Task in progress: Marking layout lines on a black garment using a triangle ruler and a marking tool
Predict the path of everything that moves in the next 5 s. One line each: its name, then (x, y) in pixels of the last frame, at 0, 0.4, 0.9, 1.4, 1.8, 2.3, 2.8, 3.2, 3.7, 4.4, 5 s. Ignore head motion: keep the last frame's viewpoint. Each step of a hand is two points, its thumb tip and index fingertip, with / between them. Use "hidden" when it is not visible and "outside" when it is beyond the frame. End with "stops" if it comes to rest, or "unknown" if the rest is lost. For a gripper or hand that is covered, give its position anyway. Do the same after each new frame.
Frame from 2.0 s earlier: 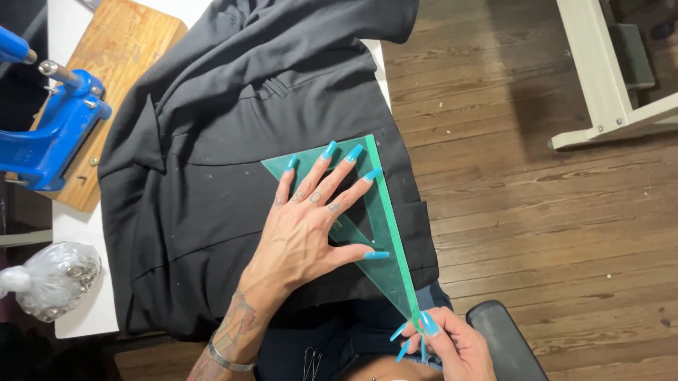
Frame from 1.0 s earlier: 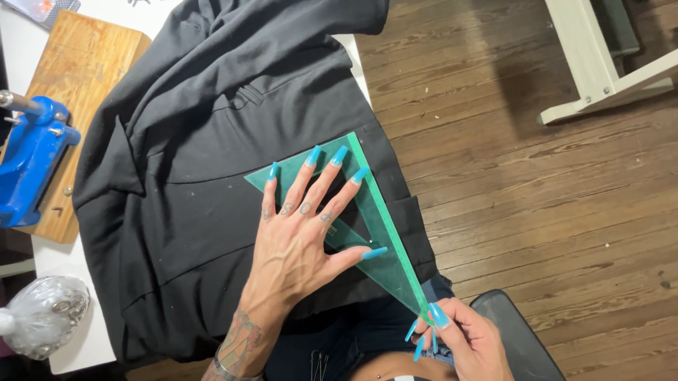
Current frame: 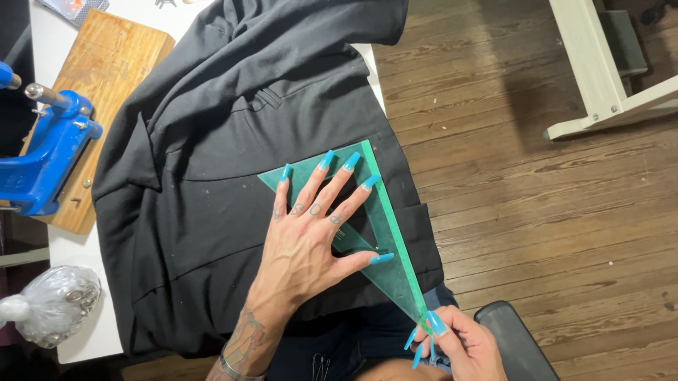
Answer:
left hand: (383, 255)/(371, 183) (382, 254)/(370, 183) (380, 252)/(370, 181) (381, 251)/(369, 183) (379, 251)/(369, 182) (380, 250)/(369, 183) (378, 250)/(368, 183) (379, 251)/(369, 183) (378, 250)/(368, 184) (372, 252)/(360, 188) (367, 253)/(355, 189)
right hand: (432, 320)/(420, 339) (435, 319)/(422, 338) (438, 316)/(424, 337) (435, 313)/(424, 336) (436, 314)/(424, 335) (437, 314)/(425, 337) (435, 316)/(423, 338) (434, 316)/(421, 338) (433, 314)/(421, 338) (429, 270)/(446, 295) (428, 263)/(446, 290)

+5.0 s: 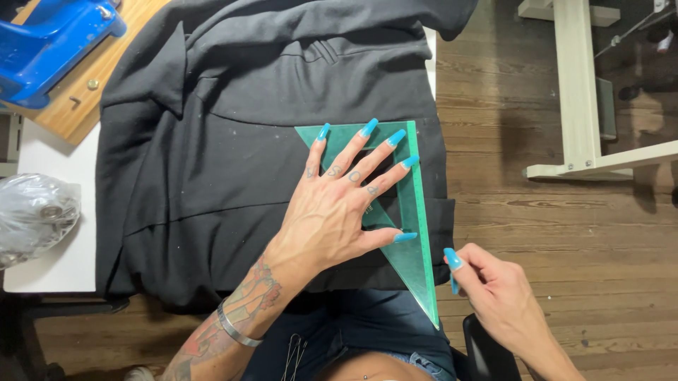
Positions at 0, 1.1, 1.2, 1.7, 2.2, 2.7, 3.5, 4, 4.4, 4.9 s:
green transparent triangle ruler: (382, 193) (380, 193) (380, 193) (380, 195) (396, 193) (398, 196) (451, 310) (435, 313) (438, 316) (451, 307)
left hand: (398, 234)/(406, 167) (396, 236)/(403, 167) (397, 236)/(405, 168) (398, 236)/(404, 167) (412, 235)/(421, 165) (382, 192)/(371, 125) (401, 323)/(374, 342) (399, 336)/(375, 356) (403, 339)/(391, 354) (415, 326)/(383, 349)
right hand: (450, 257)/(460, 287) (443, 254)/(451, 281) (439, 255)/(445, 282) (438, 251)/(447, 278) (473, 287)/(463, 307) (460, 278)/(450, 301) (611, 257)/(591, 278) (547, 231)/(541, 261) (554, 236)/(545, 259) (552, 216)/(546, 239)

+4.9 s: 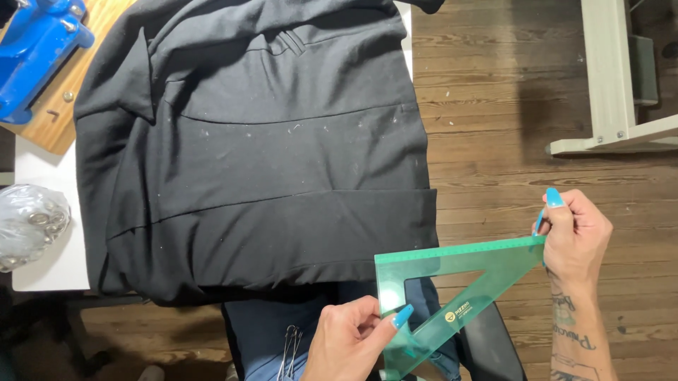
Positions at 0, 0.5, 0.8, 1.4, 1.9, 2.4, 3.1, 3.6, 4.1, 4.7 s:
left hand: (397, 316)/(363, 340) (396, 327)/(375, 348) (398, 322)/(375, 344) (394, 309)/(371, 337) (394, 309)/(370, 334) (392, 311)/(373, 333) (392, 311)/(375, 336) (393, 310)/(367, 336) (391, 314)/(358, 336) (391, 315)/(360, 339)
right hand: (551, 195)/(545, 221) (561, 222)/(551, 238) (563, 211)/(553, 232) (550, 204)/(541, 219) (554, 201)/(546, 218) (554, 200)/(545, 218) (545, 201)/(541, 228) (549, 201)/(542, 228) (653, 180)/(642, 173) (405, 247)/(412, 251)

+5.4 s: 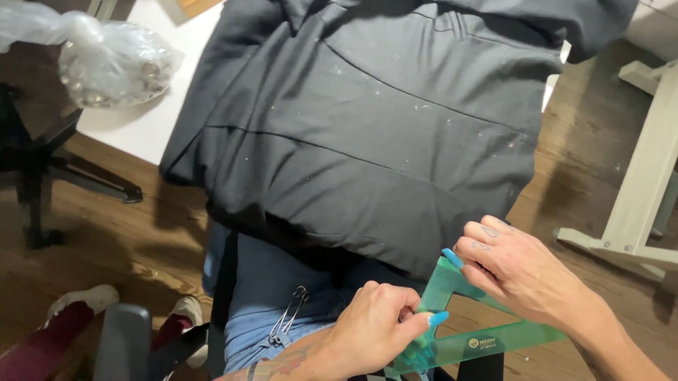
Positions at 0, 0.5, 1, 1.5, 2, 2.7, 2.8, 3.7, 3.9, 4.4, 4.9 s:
green transparent triangle ruler: (466, 321) (464, 320) (464, 322) (462, 320) (482, 322) (447, 299) stops
left hand: (433, 316)/(395, 327) (422, 316)/(390, 326) (424, 316)/(389, 324) (423, 315)/(390, 326) (423, 322)/(388, 324) (405, 298)/(386, 312) (406, 297)/(381, 310) (408, 300)/(386, 314) (409, 298)/(385, 313) (405, 301)/(373, 312) (405, 300)/(379, 313)
right hand: (459, 260)/(477, 267) (457, 258)/(474, 265) (462, 252)/(478, 264) (456, 257)/(477, 266) (637, 284)/(617, 301) (587, 261)/(574, 287) (586, 259)/(574, 287) (583, 257)/(571, 284) (582, 258)/(569, 286) (577, 259)/(565, 288) (574, 258)/(565, 288)

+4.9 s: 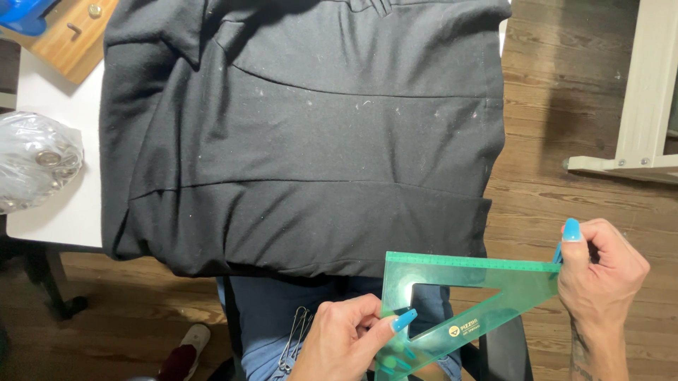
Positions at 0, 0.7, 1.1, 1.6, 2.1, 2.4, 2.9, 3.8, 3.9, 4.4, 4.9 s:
green transparent triangle ruler: (443, 304) (447, 310) (440, 322) (434, 326) (424, 328) (424, 328) (426, 331) (419, 307) (421, 306) (415, 302) (410, 300)
left hand: (396, 319)/(371, 341) (399, 322)/(356, 342) (390, 328)/(349, 350) (387, 330)/(352, 349) (383, 331)/(351, 355) (383, 330)/(354, 351) (385, 331)/(350, 351) (371, 327)/(342, 351) (375, 323)/(341, 348) (371, 321)/(341, 348) (365, 320)/(332, 345)
right hand: (573, 224)/(570, 258) (548, 229)/(553, 248) (443, 221)/(471, 242) (414, 252)/(428, 257) (408, 251)/(424, 256) (411, 247)/(425, 251) (415, 246)/(440, 251) (556, 237)/(548, 261) (555, 233)/(548, 259) (546, 227)/(539, 253) (537, 221)/(531, 246)

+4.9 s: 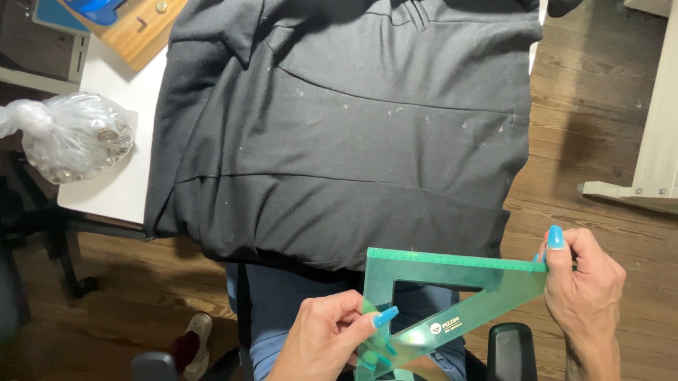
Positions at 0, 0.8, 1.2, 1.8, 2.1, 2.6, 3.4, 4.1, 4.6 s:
green transparent triangle ruler: (427, 301) (425, 301) (425, 301) (424, 302) (424, 301) (418, 310) (416, 312) (402, 321) (394, 325)
left hand: (383, 315)/(350, 336) (381, 314)/(351, 336) (379, 314)/(344, 334) (378, 315)/(341, 334) (376, 315)/(340, 335) (368, 319)/(330, 339) (364, 324)/(334, 343) (362, 325)/(331, 343) (345, 330)/(324, 351)
right hand: (556, 235)/(548, 259) (554, 242)/(548, 266) (553, 241)/(545, 266) (551, 241)/(545, 266) (552, 240)/(545, 264) (524, 235)/(519, 251) (473, 217)/(488, 236) (403, 252)/(413, 252) (388, 245)/(405, 251)

